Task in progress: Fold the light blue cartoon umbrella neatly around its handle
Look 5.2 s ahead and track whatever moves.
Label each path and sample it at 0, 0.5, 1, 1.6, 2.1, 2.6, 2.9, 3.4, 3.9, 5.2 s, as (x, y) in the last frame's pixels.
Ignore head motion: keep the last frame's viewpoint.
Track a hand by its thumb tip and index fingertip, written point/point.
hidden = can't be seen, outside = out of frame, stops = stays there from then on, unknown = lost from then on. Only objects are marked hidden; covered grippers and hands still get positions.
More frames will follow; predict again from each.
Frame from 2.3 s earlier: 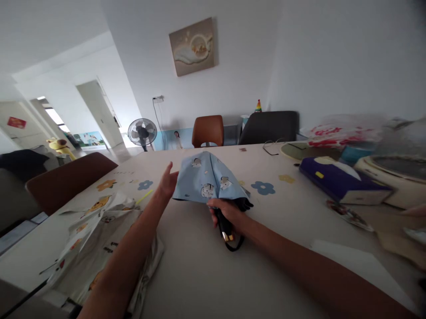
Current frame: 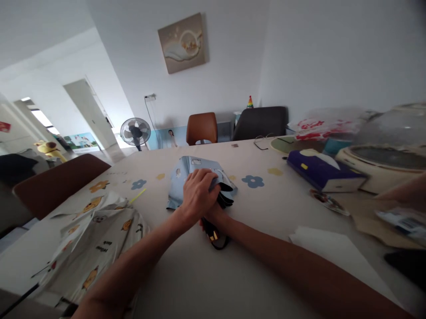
left hand: (215, 183)/(218, 177) (189, 169)/(192, 163) (177, 170)/(193, 171) (162, 177)/(172, 179) (162, 178)/(171, 181) (189, 184)/(188, 182) (199, 183)/(201, 180) (202, 177)/(200, 166) (208, 189)/(205, 171) (192, 170)/(191, 170)

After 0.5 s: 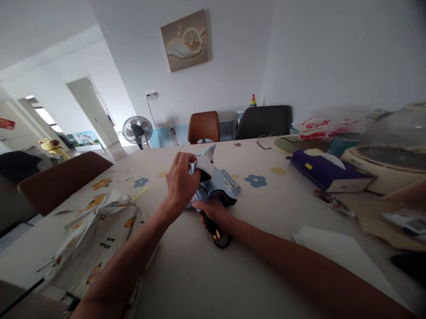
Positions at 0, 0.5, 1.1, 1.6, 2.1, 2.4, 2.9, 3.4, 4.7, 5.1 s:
light blue cartoon umbrella: (208, 184) (204, 184) (202, 185) (201, 185) (202, 185) (202, 185) (204, 186) (205, 184) (202, 186) (196, 185)
left hand: (193, 167)/(195, 161) (181, 168)/(196, 169) (165, 176)/(175, 178) (166, 177)/(175, 179) (192, 183)/(191, 180) (202, 182)/(203, 179) (205, 176)/(203, 165) (211, 188)/(208, 170) (195, 169)/(193, 169) (187, 171)/(189, 170)
right hand: (193, 204)/(200, 211) (193, 204)/(199, 211) (194, 204)/(200, 212) (194, 203)/(200, 212) (194, 203)/(199, 211) (193, 204)/(198, 211) (194, 206)/(199, 209) (200, 196)/(201, 203) (194, 214)/(198, 218) (195, 194)/(189, 207)

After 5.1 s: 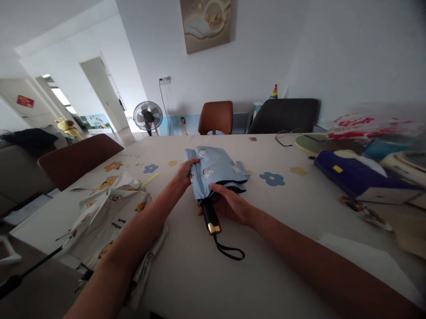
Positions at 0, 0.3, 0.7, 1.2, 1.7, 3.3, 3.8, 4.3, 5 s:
light blue cartoon umbrella: (210, 177) (211, 175) (210, 172) (211, 174) (213, 173) (237, 168) (235, 166) (233, 166) (232, 169)
left hand: (200, 161)/(202, 160) (199, 160)/(203, 158) (197, 156)/(201, 155) (200, 154)/(199, 153) (203, 155)/(201, 154) (252, 181)/(256, 171) (256, 176)/(255, 179) (256, 160)/(259, 160) (203, 144)/(218, 129)
right hand: (209, 186)/(201, 198) (216, 180)/(204, 197) (214, 186)/(204, 201) (204, 204)/(205, 207) (203, 202)/(201, 204) unknown

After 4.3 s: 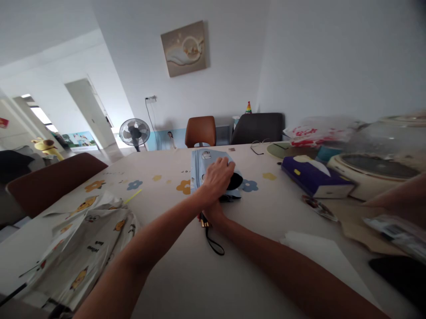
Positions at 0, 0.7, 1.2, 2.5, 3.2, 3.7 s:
light blue cartoon umbrella: (209, 176) (206, 179) (202, 178) (204, 180) (207, 180) (201, 182)
left hand: (226, 170)/(230, 170) (177, 159)/(189, 145) (159, 177)/(169, 165) (211, 173)/(200, 163) (201, 161)/(199, 167) (191, 170)/(189, 170)
right hand: (195, 199)/(194, 207) (196, 202)/(197, 207) (197, 203)/(198, 205) (196, 202)/(198, 207) (195, 208)/(195, 210) (188, 211)/(190, 214)

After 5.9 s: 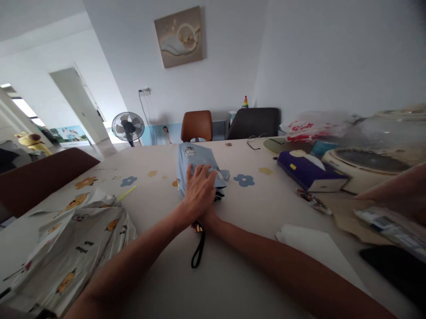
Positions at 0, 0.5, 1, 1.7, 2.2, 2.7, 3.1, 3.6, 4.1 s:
left hand: (211, 185)/(218, 173) (210, 179)/(213, 172) (198, 169)/(204, 158) (167, 156)/(175, 141) (142, 165)/(151, 151) (144, 163)/(152, 158) (187, 164)/(191, 156) (188, 142)/(187, 140) (198, 154)/(192, 156)

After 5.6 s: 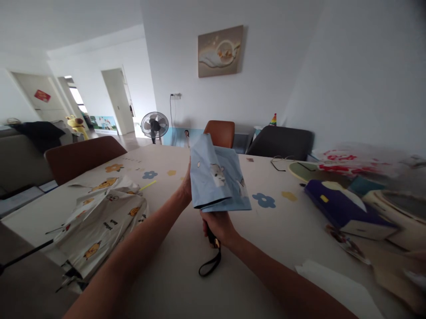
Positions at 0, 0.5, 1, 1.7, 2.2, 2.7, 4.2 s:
right hand: (201, 213)/(205, 221) (208, 207)/(209, 214) (207, 209)/(209, 215) (207, 208)/(209, 215) (209, 206)/(211, 211) (208, 211)/(210, 215) (209, 209)/(213, 216)

